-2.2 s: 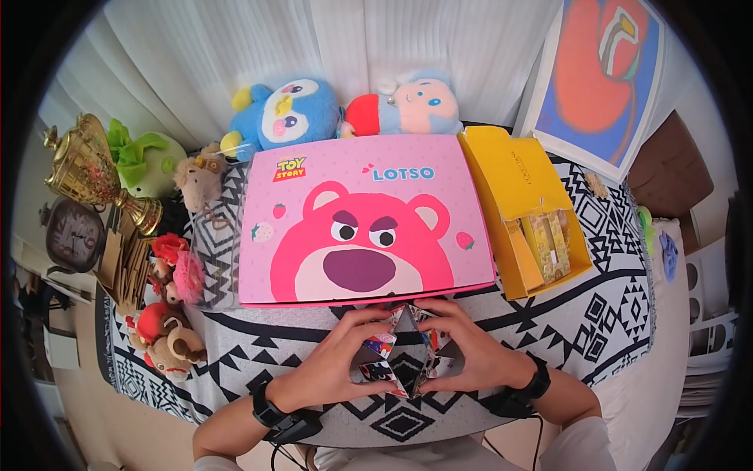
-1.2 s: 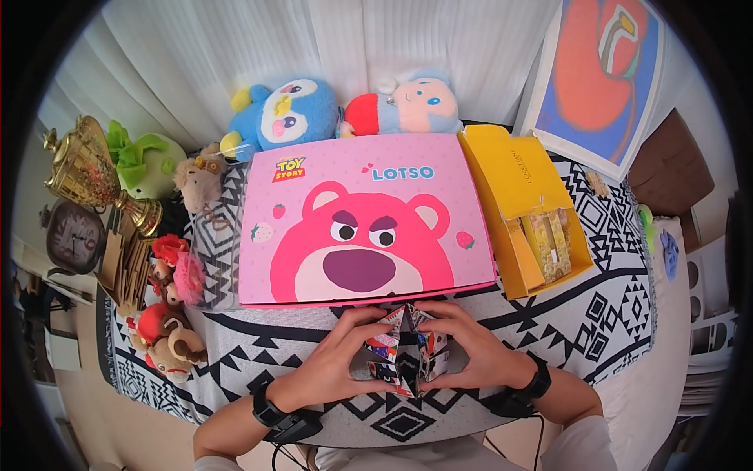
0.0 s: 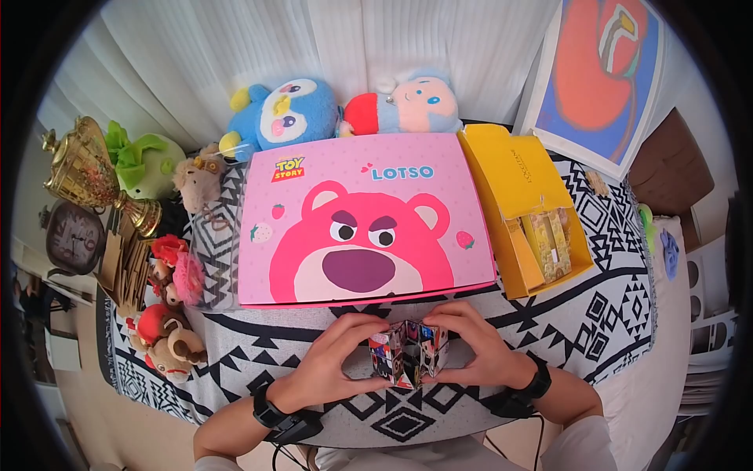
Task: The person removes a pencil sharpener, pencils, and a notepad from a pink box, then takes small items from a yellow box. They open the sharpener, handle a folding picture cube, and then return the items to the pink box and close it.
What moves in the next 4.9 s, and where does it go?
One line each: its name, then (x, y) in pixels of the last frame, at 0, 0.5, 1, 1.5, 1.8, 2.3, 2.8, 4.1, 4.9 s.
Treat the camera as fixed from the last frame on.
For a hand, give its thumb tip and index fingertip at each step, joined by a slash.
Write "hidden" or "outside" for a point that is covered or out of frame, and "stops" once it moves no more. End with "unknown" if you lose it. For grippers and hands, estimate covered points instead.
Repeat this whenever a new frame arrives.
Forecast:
colorful folding picture cube: (408, 353) (407, 356) (406, 354) (410, 365) (409, 363) (407, 357) (407, 357) (406, 359) (410, 371)
left hand: (387, 382)/(389, 326) (389, 386)/(397, 332) (392, 390)/(395, 328) (396, 400)/(406, 347) (396, 398)/(405, 342) (395, 389)/(405, 338) (396, 390)/(404, 339) (396, 392)/(409, 338) (393, 398)/(414, 368)
right hand: (429, 380)/(426, 321) (430, 380)/(421, 324) (429, 382)/(419, 322) (424, 401)/(412, 343) (424, 402)/(413, 337) (423, 392)/(414, 325) (422, 390)/(412, 337) (418, 395)/(412, 333) (420, 398)/(409, 346)

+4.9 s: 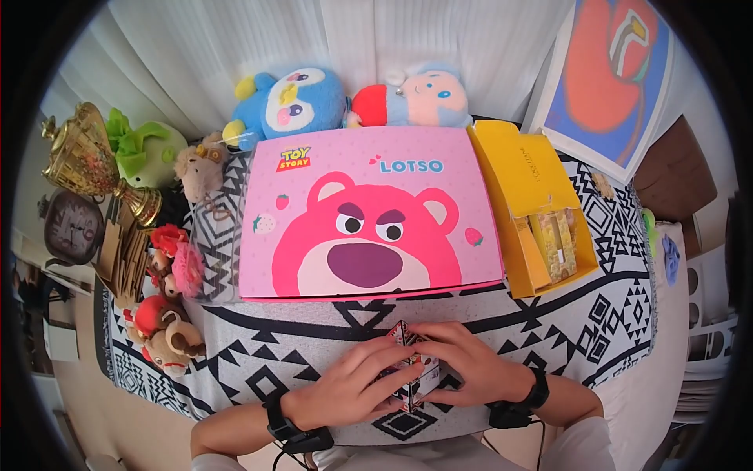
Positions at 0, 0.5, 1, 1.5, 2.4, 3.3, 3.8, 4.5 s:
colorful folding picture cube: (414, 370) (417, 377) (410, 377) (407, 373) (405, 374) (401, 357) (421, 349) (416, 361)
left hand: (396, 397)/(419, 366) (401, 407)/(421, 370) (405, 405)/(413, 351) (404, 404)/(410, 345) (409, 413)/(406, 334) (374, 349)/(372, 325) (405, 405)/(383, 316) (396, 410)/(399, 317)
right hand: (423, 396)/(414, 344) (424, 407)/(414, 351) (423, 409)/(411, 351) (421, 407)/(412, 344) (421, 409)/(405, 347) (410, 375)/(397, 326) (421, 378)/(443, 304) (454, 326)/(406, 331)

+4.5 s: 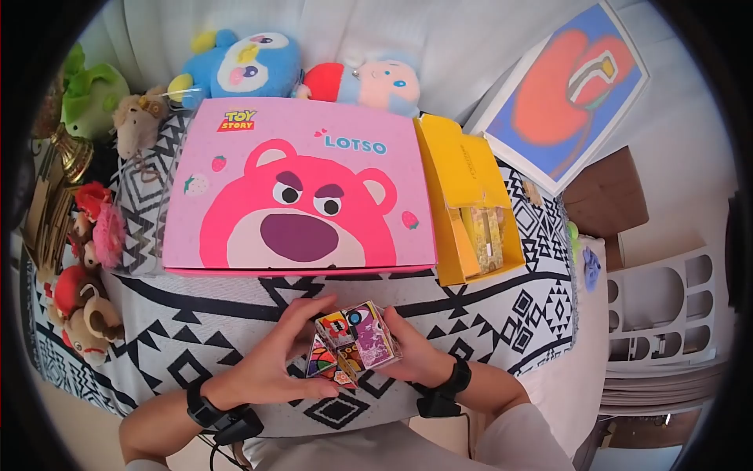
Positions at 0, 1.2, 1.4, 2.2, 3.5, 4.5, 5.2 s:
colorful folding picture cube: (352, 343) (340, 343) (346, 340) (341, 324) (335, 314) stops
left hand: (339, 395)/(332, 296) (337, 381)/(333, 310) (327, 362)/(332, 300) (335, 363)/(329, 294) (311, 334)/(303, 282) (312, 331)/(320, 298) (313, 337)/(323, 316)
right hand: (390, 308)/(338, 312) (350, 372)/(346, 311) (358, 352)/(352, 303) (359, 353)/(375, 299) (386, 315)/(367, 300) (366, 325)/(362, 289) (366, 334)/(360, 289)

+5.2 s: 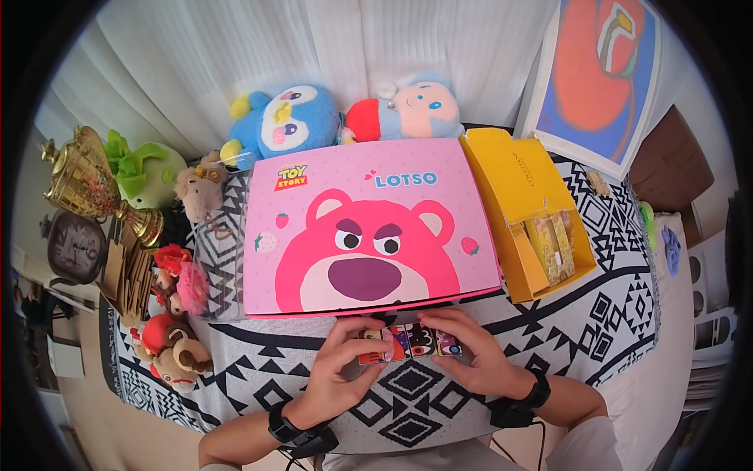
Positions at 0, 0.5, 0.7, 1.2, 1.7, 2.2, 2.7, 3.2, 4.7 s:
colorful folding picture cube: (408, 343) (413, 361) (412, 363) (412, 362) (411, 364) (412, 365) (410, 363) (410, 363) (414, 368)
left hand: (384, 365)/(390, 346) (393, 372)/(394, 340) (394, 375)/(395, 342) (392, 372)/(392, 341) (393, 373)/(395, 342) (395, 372)/(395, 342) (392, 369)/(390, 339) (393, 369)/(391, 340) (403, 386)/(413, 355)
right hand: (434, 359)/(423, 319) (437, 362)/(429, 332) (439, 356)/(431, 336) (445, 348)/(430, 335) (443, 351)/(429, 338) (440, 353)/(427, 339) (445, 347)/(427, 337) (444, 348)/(427, 338) (438, 366)/(432, 344)

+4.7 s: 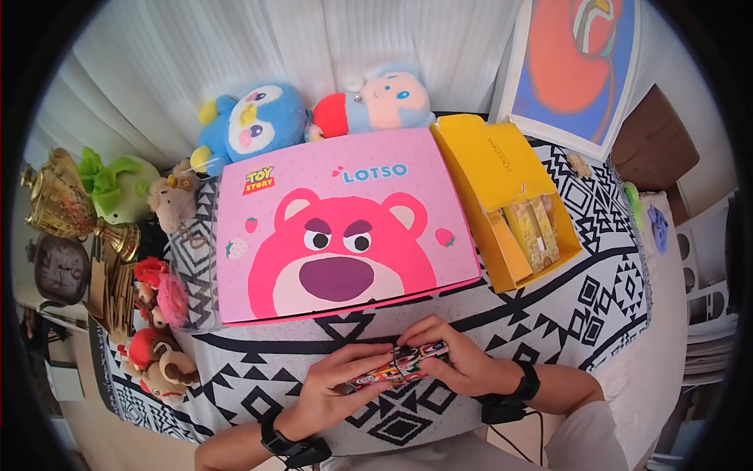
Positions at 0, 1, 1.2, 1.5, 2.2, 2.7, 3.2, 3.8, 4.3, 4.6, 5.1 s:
colorful folding picture cube: (395, 367) (393, 354) (394, 354) (392, 352) (397, 351) (391, 353) (396, 359) (400, 368) (401, 374) (392, 373) (391, 366)
left hand: (386, 386)/(393, 354) (381, 382)/(392, 350) (377, 380)/(390, 351) (372, 375)/(391, 353) (375, 378)/(362, 323) (376, 385)/(370, 332) (334, 352)/(370, 334) (335, 341)/(374, 353) (376, 378)/(382, 344) (352, 351)/(374, 345) (331, 338)/(375, 347)
right hand: (419, 364)/(412, 342) (414, 370)/(404, 345) (415, 370)/(404, 347) (417, 372)/(402, 348) (417, 366)/(403, 341) (412, 375)/(406, 318) (412, 364)/(402, 328) (428, 344)/(416, 314) (429, 348)/(419, 328) (419, 398)/(405, 314) (410, 386)/(404, 332)

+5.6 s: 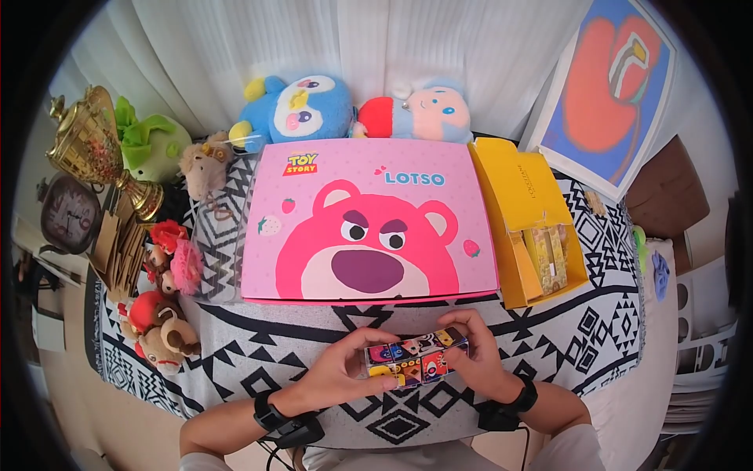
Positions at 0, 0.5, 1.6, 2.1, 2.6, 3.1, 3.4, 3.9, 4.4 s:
colorful folding picture cube: (412, 359) (410, 346) (407, 369) (395, 367) (395, 384) (375, 362) (390, 353) (403, 354) (414, 344)
left hand: (392, 381)/(397, 340) (387, 367)/(391, 331) (384, 363)/(388, 340) (368, 336)/(384, 320) (397, 389)/(405, 328) (348, 323)/(386, 313) (354, 325)/(388, 318) (389, 374)/(400, 328) (384, 362)/(383, 312)
right hand: (437, 360)/(441, 328) (425, 368)/(430, 323) (457, 337)/(428, 355) (422, 378)/(421, 322) (419, 416)/(402, 348) (409, 398)/(401, 341) (423, 369)/(421, 327) (439, 346)/(440, 308) (462, 331)/(469, 311)

